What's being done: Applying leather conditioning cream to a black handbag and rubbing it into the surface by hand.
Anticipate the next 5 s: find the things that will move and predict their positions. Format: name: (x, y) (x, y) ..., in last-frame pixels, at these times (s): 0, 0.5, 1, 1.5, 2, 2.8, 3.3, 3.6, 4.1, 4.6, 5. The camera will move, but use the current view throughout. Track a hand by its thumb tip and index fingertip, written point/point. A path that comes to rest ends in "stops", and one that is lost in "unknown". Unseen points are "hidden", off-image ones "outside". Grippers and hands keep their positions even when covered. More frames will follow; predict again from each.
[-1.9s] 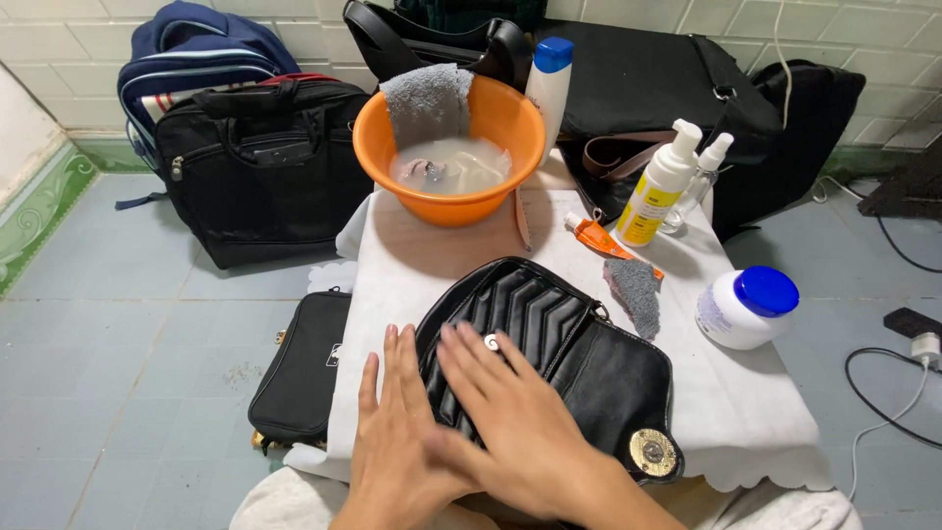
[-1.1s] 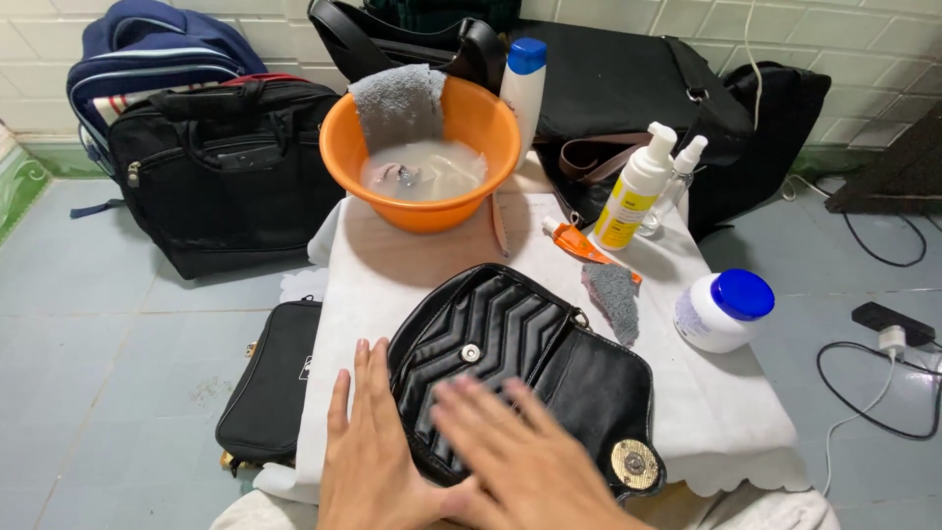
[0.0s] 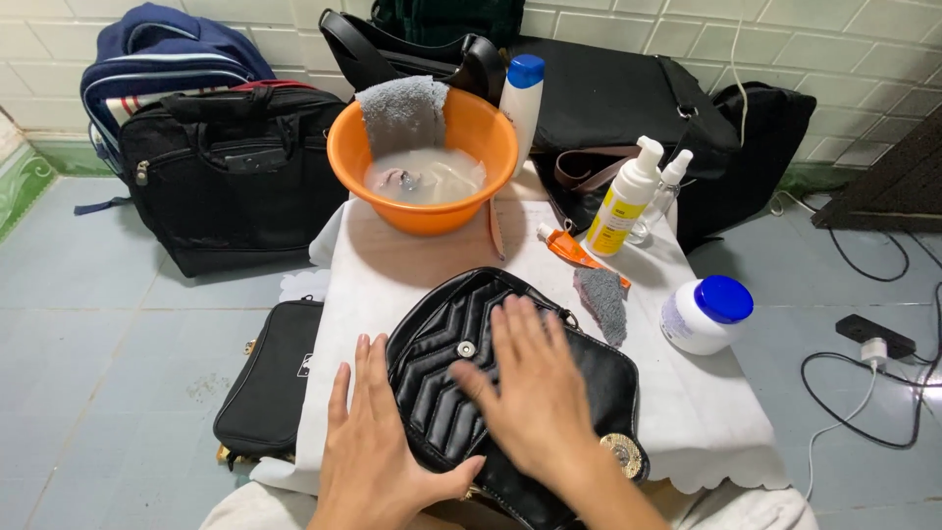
right hand: (455, 365)/(503, 308) (415, 388)/(447, 313) (460, 373)/(475, 306) (477, 429)/(462, 380) (454, 455)/(438, 385) (448, 410)/(443, 336) (468, 443)/(470, 357) (492, 434)/(507, 350) (503, 447)/(484, 400) (482, 463)/(493, 376) (461, 495)/(468, 401)

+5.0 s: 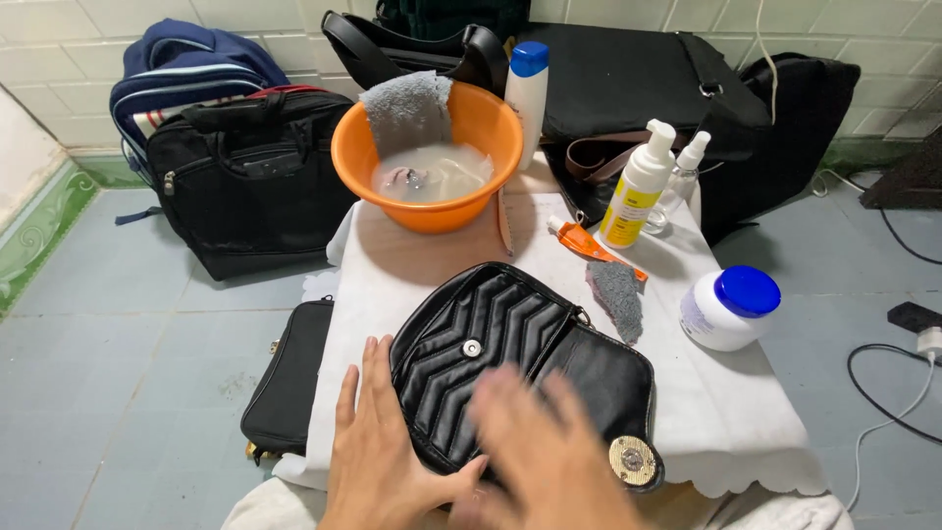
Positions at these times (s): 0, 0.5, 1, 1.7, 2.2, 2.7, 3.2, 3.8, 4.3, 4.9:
black quilted leather handbag: (521, 375) (523, 374) (523, 373) (525, 371) (524, 370) (525, 372) (541, 377) (533, 383) (529, 383) (538, 382)
left hand: (483, 466)/(384, 346) (489, 466)/(382, 344) (485, 465)/(384, 343) (475, 466)/(384, 341) (488, 461)/(384, 341) (486, 463)/(387, 342) (499, 454)/(464, 344) (607, 400)/(545, 301) (594, 459)/(556, 360) (467, 363)/(455, 379)
right hand: (462, 493)/(469, 399) (489, 484)/(476, 420) (520, 390)/(522, 333) (457, 503)/(462, 417) (447, 464)/(477, 367) (487, 351)/(512, 288) (512, 468)/(482, 402) (646, 340)/(602, 342) (666, 323)/(613, 309) (548, 421)/(533, 382)

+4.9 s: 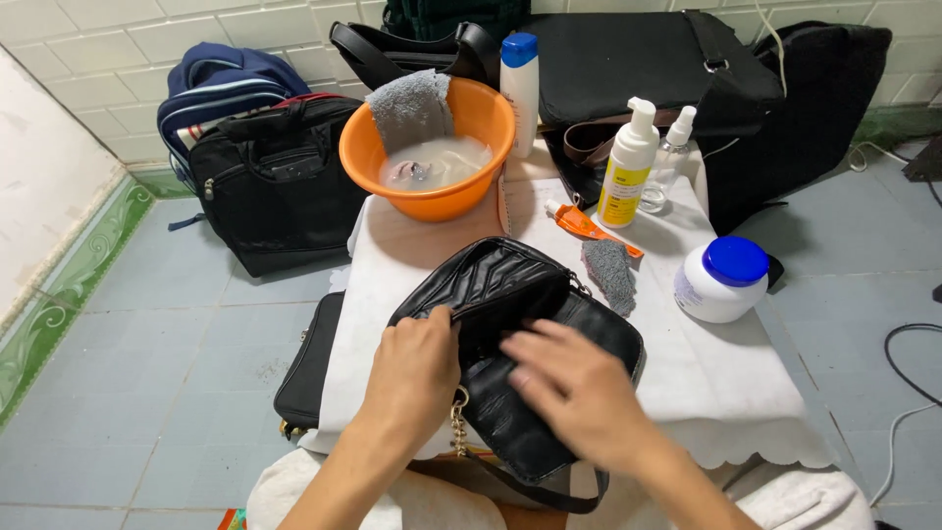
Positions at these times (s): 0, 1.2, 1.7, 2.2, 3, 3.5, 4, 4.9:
black quilted leather handbag: (512, 347) (510, 338) (511, 337) (511, 342) (502, 343) (466, 319) (461, 318) (464, 328)
left hand: (449, 333)/(439, 347) (476, 369)/(470, 333) (560, 324)/(562, 269) (477, 340)/(447, 277) (446, 439)/(458, 362) (471, 430)/(441, 356) (459, 434)/(443, 358) (468, 440)/(446, 358)
right hand: (519, 381)/(507, 347) (521, 410)/(524, 341) (527, 417)/(514, 386) (526, 386)/(517, 352) (610, 400)/(649, 370) (462, 360)/(444, 296) (447, 347)/(442, 301) (456, 306)/(459, 297)

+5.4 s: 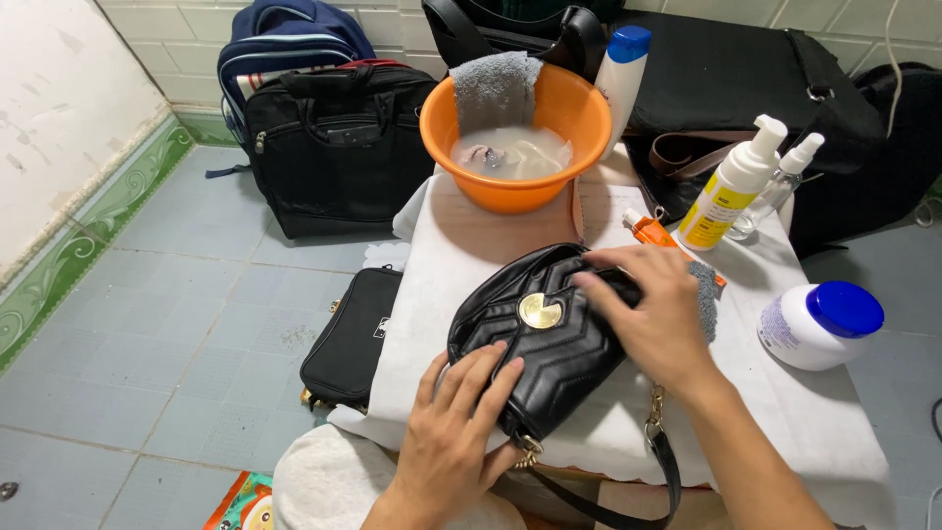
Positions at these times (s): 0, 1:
black quilted leather handbag: (540, 334) (217, 234)
left hand: (532, 445)/(517, 360) (123, 270)/(99, 286)
right hand: (581, 285)/(588, 260) (622, 360)/(623, 324)

